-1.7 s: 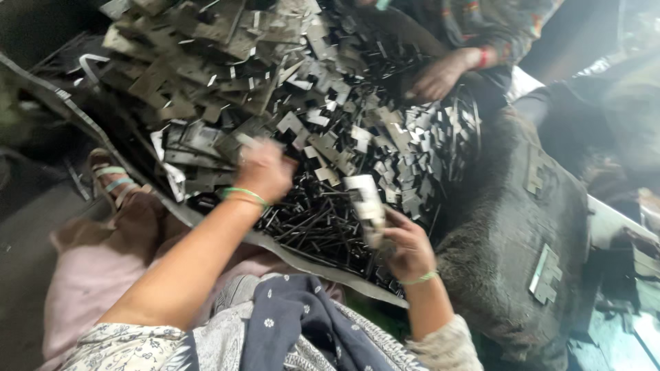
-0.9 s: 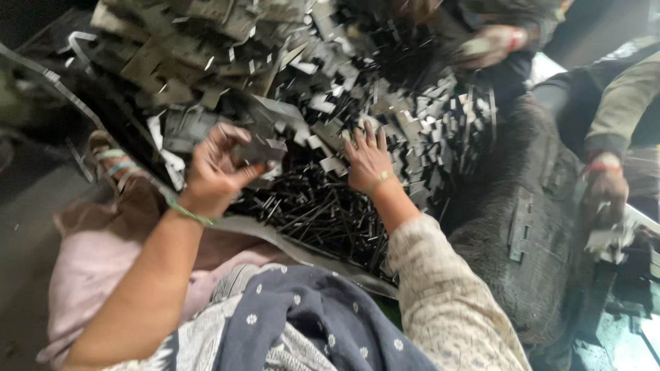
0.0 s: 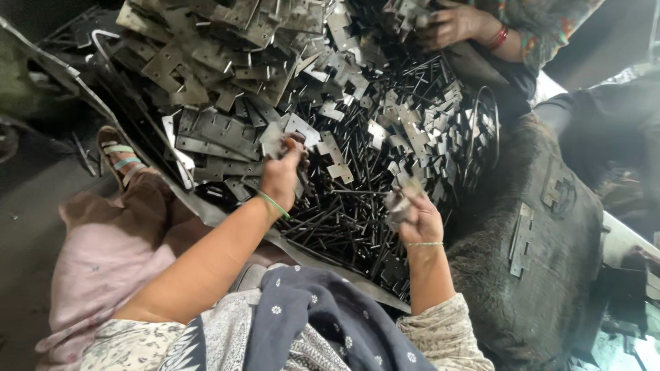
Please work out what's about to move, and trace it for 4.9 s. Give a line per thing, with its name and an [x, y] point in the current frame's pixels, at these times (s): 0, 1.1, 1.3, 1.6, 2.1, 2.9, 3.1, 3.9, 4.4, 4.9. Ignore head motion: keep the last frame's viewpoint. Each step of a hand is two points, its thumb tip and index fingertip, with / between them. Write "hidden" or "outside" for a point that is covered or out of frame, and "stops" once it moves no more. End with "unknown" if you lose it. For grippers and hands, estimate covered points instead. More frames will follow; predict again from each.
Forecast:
notched steel hinge leaf: [292, 142] [499, 239] [539, 258] stops
notched steel hinge leaf: [400, 204] [519, 250] [539, 258] stops
notched steel hinge leaf: hidden hidden [311, 163] [274, 126] [325, 177] [307, 193] [347, 189] [544, 242] [524, 260] [524, 260]
notched steel hinge leaf: [335, 157] [335, 157] [335, 157] [334, 148] [396, 232] [321, 216] [353, 195] [542, 242] [524, 260] [524, 260]
left hand: [305, 149]/[310, 146] [298, 171]/[301, 167] [283, 137]/[291, 134] [289, 125]/[295, 125] [308, 183]/[312, 176] [318, 179]/[333, 195] [333, 195]/[330, 183] [245, 183]/[244, 170] [249, 167]/[266, 157] [289, 176]/[297, 175]
right hand: [404, 191]/[407, 172] [492, 223]/[502, 211] [373, 186]/[366, 167] [346, 185]/[334, 169] [415, 208]/[415, 200] [327, 244]/[316, 218] [356, 218]/[360, 192] [500, 256]/[522, 242] [427, 217]/[432, 199] [421, 219]/[426, 211]

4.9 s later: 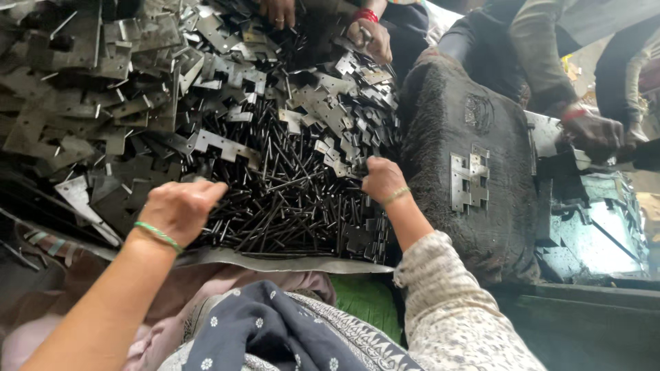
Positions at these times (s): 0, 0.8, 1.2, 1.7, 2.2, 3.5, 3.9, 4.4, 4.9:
notched steel hinge leaf: hidden [174, 224] [157, 191] [219, 240] [181, 222] hidden [454, 183] stops
notched steel hinge leaf: hidden [329, 204] [300, 213] [321, 205] [346, 192] hidden [454, 183] stops
notched steel hinge leaf: hidden hidden hidden hidden hidden hidden [183, 204] [168, 208] [148, 200]
left hand: [204, 198]/[213, 193] [183, 234]/[180, 195] [192, 204]/[204, 193] [209, 242]/[205, 231] [196, 211]/[202, 207] [165, 213]/[144, 196] [194, 207]/[178, 185] [124, 194]/[137, 190] [163, 198]/[158, 191]
right hand: [365, 177]/[368, 167] [348, 200]/[351, 184] [341, 205]/[342, 192] [362, 194]/[362, 187] [359, 214]/[358, 187] [459, 177]/[469, 148] [396, 217]/[376, 204] [392, 228]/[386, 223] [381, 213]/[380, 206]

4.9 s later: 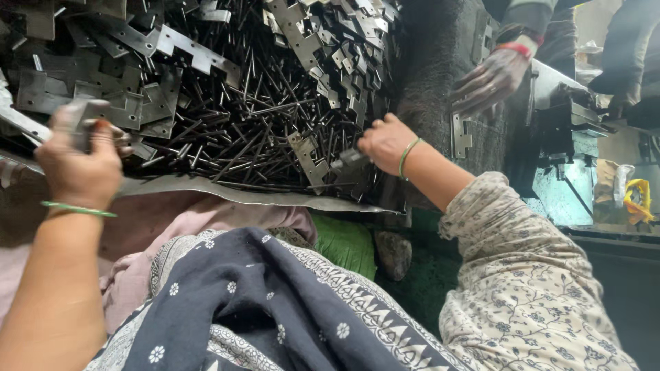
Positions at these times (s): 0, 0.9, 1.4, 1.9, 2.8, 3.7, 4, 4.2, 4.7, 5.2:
notched steel hinge leaf: [91, 124] [163, 150] [165, 150] [170, 151] [172, 148] [169, 151] [155, 147] [78, 149] [117, 111] [86, 191]
bunch of steel hinge leaves: [349, 163] [348, 172] [345, 168] [353, 176] [305, 101] hidden hidden hidden hidden hidden
notched steel hinge leaf: hidden hidden hidden hidden hidden hidden [355, 84] [298, 84] [250, 107] [198, 153]
left hand: [111, 123]/[104, 114] [162, 151]/[159, 138] [166, 152]/[164, 137] [171, 151]/[169, 136] [172, 146]/[170, 139] [180, 154]/[178, 138] [165, 151]/[165, 133] [118, 128]/[114, 119] [140, 114]/[138, 107] [147, 141]/[155, 129]
right hand: [370, 160]/[369, 153] [360, 189]/[347, 146] [353, 188]/[347, 140] [369, 188]/[351, 164] [338, 88]/[347, 46] [387, 144]/[393, 131] [353, 105]/[361, 76] [311, 95]/[322, 56] [302, 96]/[297, 60] [248, 139]/[240, 98]

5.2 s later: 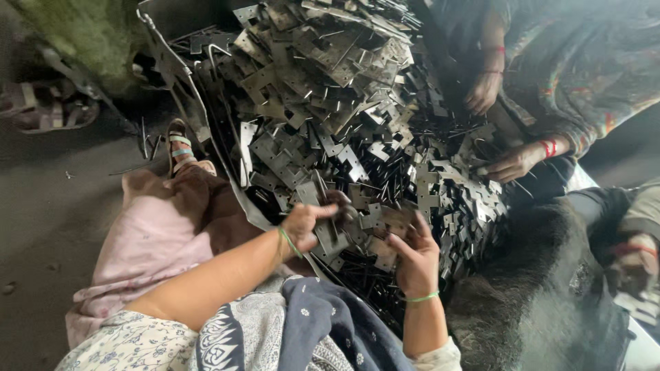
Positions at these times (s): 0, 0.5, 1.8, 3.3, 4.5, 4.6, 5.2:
notched steel hinge leaf: [322, 216] [398, 247] [556, 359] hidden hidden hidden hidden
notched steel hinge leaf: [390, 235] [398, 247] [556, 359] hidden hidden hidden hidden
notched steel hinge leaf: hidden hidden [383, 174] [540, 316] [548, 307] [548, 307] hidden
notched steel hinge leaf: hidden hidden [393, 224] [540, 316] [548, 307] [548, 307] hidden
notched steel hinge leaf: hidden hidden hidden [359, 164] [385, 272] [386, 273] [371, 257]
notched steel hinge leaf: hidden hidden hidden hidden [464, 284] [462, 287] [412, 259]
left hand: [334, 201]/[343, 197] [332, 201]/[316, 184] [367, 181]/[372, 175] [343, 169]/[346, 147] [368, 279]/[364, 278] [373, 278]/[367, 278] [363, 237]/[377, 240]
right hand: [392, 237]/[403, 211] [406, 261]/[406, 229] [389, 225]/[399, 214] [501, 288]/[519, 275] [473, 300]/[483, 292] [469, 306]/[482, 295] [393, 275]/[412, 244]

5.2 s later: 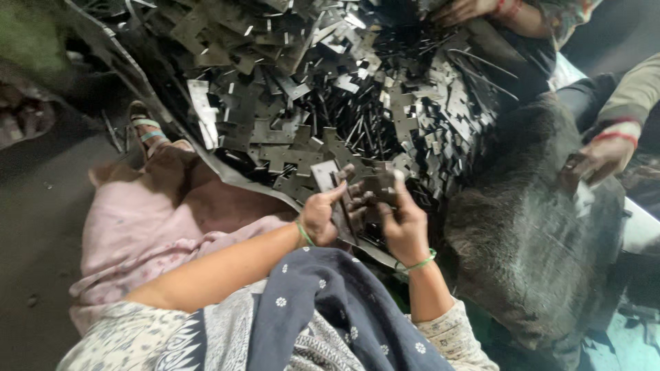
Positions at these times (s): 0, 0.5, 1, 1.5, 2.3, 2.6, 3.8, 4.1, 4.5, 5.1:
notched steel hinge leaf: [334, 198] [424, 205] [523, 206] [516, 220] [516, 220] [516, 220] hidden hidden hidden hidden
notched steel hinge leaf: [382, 191] [424, 205] [523, 206] [516, 220] [516, 220] [516, 220] hidden hidden hidden hidden
notched steel hinge leaf: hidden hidden [238, 110] [180, 94] [201, 120] [261, 162] [519, 225] [519, 225] hidden hidden
notched steel hinge leaf: hidden hidden hidden hidden [390, 166] [327, 152] [519, 225] [519, 225] hidden hidden
notched steel hinge leaf: hidden hidden hidden hidden hidden hidden hidden [250, 111] [257, 123] [242, 137]
notched steel hinge leaf: hidden hidden hidden hidden hidden hidden [319, 153] [318, 145] [385, 147] hidden
left hand: [339, 179]/[355, 180] [261, 149]/[256, 133] [250, 124]/[248, 120] [205, 68]/[195, 51] [236, 122]/[232, 119] [264, 138]/[277, 132] [268, 134]/[273, 129] [253, 119]/[251, 115] [257, 135]/[257, 121] [243, 138]/[240, 130]
right hand: [376, 211]/[391, 176] [435, 213]/[438, 194] [487, 198]/[503, 181] [314, 161]/[304, 135] [392, 176]/[395, 163] [341, 179]/[341, 150] [372, 178]/[377, 153] [332, 152]/[335, 141] [398, 160]/[398, 150] [313, 161]/[291, 151]

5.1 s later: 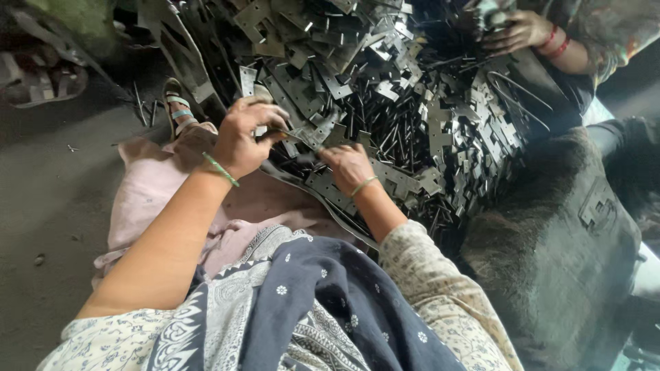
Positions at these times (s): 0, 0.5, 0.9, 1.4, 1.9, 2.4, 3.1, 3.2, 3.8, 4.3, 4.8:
notched steel hinge leaf: [284, 130] [209, 121] [206, 123] [224, 128] [307, 169] [481, 208] [550, 261] [550, 261] [550, 261] hidden hidden
notched steel hinge leaf: hidden hidden hidden [338, 117] [365, 132] [481, 208] [550, 261] [550, 261] [550, 261] hidden hidden
notched steel hinge leaf: hidden hidden hidden hidden hidden hidden hidden hidden [295, 109] [280, 144] [333, 182]
notched steel hinge leaf: hidden hidden hidden hidden hidden hidden hidden hidden [440, 198] [464, 208] [387, 179]
left hand: [280, 130]/[279, 122] [191, 79]/[215, 72] [204, 88]/[213, 80] [252, 116]/[240, 98] [316, 151]/[330, 150] [337, 171]/[329, 150] [298, 143]/[295, 132] [289, 131]/[289, 122] [308, 140]/[317, 115] [271, 143]/[274, 141] [348, 190]/[358, 180]
right hand: [339, 162]/[319, 149] [325, 154]/[315, 146] [326, 169]/[308, 156] [345, 130]/[341, 114] [363, 153]/[360, 125] [487, 217]/[493, 201] [397, 207]/[393, 173] [397, 208]/[387, 175] [443, 197]/[441, 184] [495, 198]/[487, 195] [380, 191]/[392, 154]

